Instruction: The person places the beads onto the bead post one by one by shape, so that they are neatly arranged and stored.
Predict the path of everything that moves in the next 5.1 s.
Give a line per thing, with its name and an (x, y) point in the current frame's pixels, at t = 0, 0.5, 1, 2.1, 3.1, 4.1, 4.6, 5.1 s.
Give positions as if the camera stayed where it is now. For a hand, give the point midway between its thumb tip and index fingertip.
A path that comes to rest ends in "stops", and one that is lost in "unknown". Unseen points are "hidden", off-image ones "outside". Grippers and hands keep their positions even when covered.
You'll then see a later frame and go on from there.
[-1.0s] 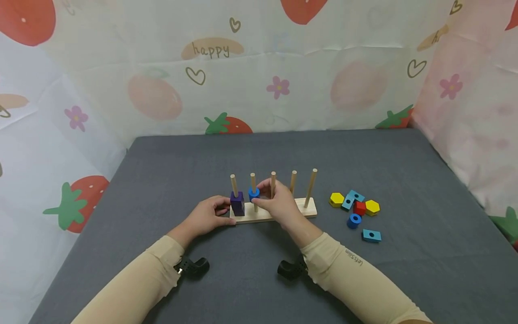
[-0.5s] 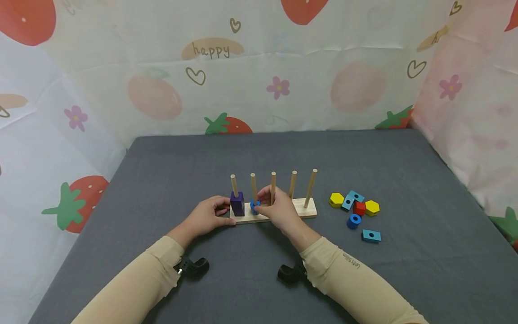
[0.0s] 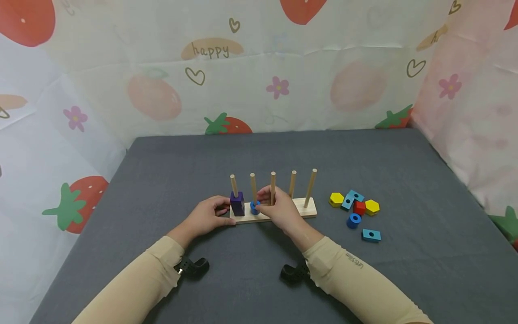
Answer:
blue cylindrical bead: (354, 221) (354, 221) (354, 221) (354, 221) (352, 219) (326, 165) (284, 164) (258, 167)
right hand: (254, 198) (262, 192) (282, 196) (339, 207) (338, 213) (315, 165) (276, 164) (251, 165)

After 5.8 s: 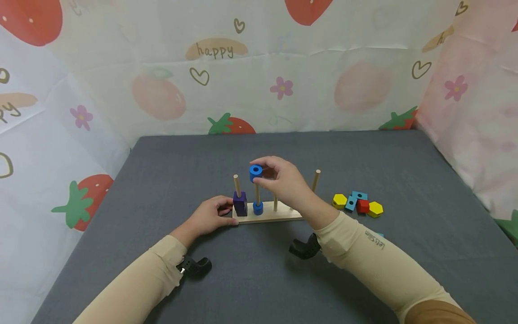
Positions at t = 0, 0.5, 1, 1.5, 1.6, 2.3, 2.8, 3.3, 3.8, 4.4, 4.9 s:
blue cylindrical bead: (256, 174) (256, 177) (256, 181) (257, 194) (257, 197) (257, 201) stops
right hand: (249, 172) (253, 176) (256, 179) (256, 191) (256, 193) (257, 198) (264, 196) (284, 201) (331, 200) (357, 217) (360, 232)

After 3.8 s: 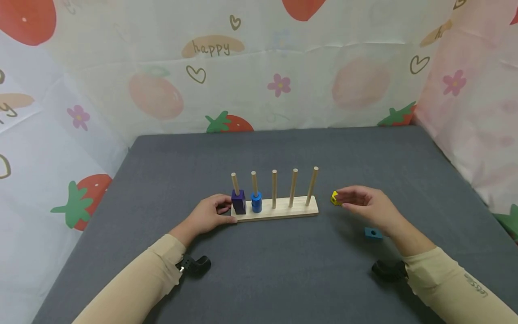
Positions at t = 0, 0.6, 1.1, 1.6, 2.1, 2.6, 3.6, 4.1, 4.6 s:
teal rectangular bead: (373, 233) (373, 233) (372, 233) (371, 231) (362, 199) (329, 170) (276, 167) (274, 171) (274, 174)
right hand: (330, 197) (355, 214) (359, 228) (358, 226) (348, 198) (319, 172) (272, 169) (270, 171) (273, 169)

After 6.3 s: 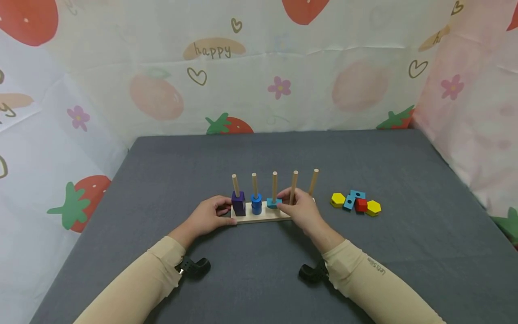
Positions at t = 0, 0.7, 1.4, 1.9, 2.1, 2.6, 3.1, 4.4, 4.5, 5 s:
teal rectangular bead: (349, 202) (349, 202) (349, 202) (349, 202) (349, 202) (349, 202) (351, 202) (351, 190) (351, 183) (333, 156)
right hand: (274, 198) (275, 198) (285, 193) (314, 192) (329, 187) (337, 193) (338, 198) (342, 189) (340, 183) (324, 158)

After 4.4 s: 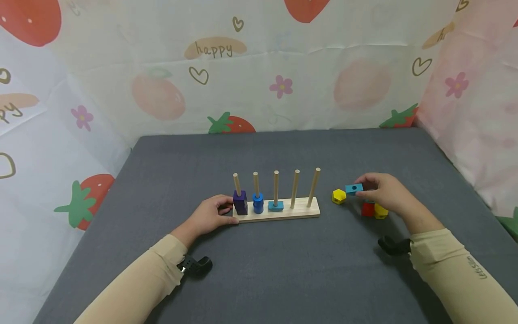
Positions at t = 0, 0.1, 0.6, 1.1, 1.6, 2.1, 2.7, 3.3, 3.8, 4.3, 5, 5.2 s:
teal rectangular bead: (354, 189) (353, 183) (335, 155) (290, 159) (275, 166) (275, 170) (275, 186) (275, 199) stops
right hand: (344, 188) (343, 183) (326, 157) (287, 162) (273, 167) (272, 171) (275, 181) (274, 196) (275, 199) (280, 194) (311, 195) (328, 191)

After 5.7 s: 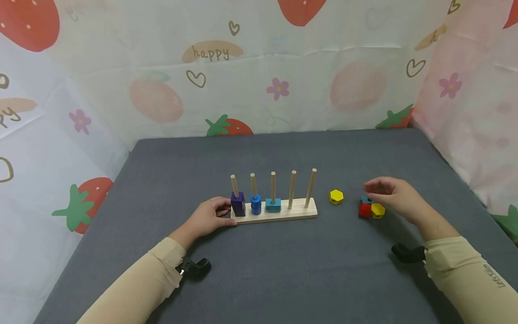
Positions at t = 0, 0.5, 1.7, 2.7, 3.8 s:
teal rectangular bead: (367, 200) (369, 199) (368, 198) (369, 194) (303, 156)
right hand: (355, 189) (358, 194) (355, 199) (357, 193) (298, 159)

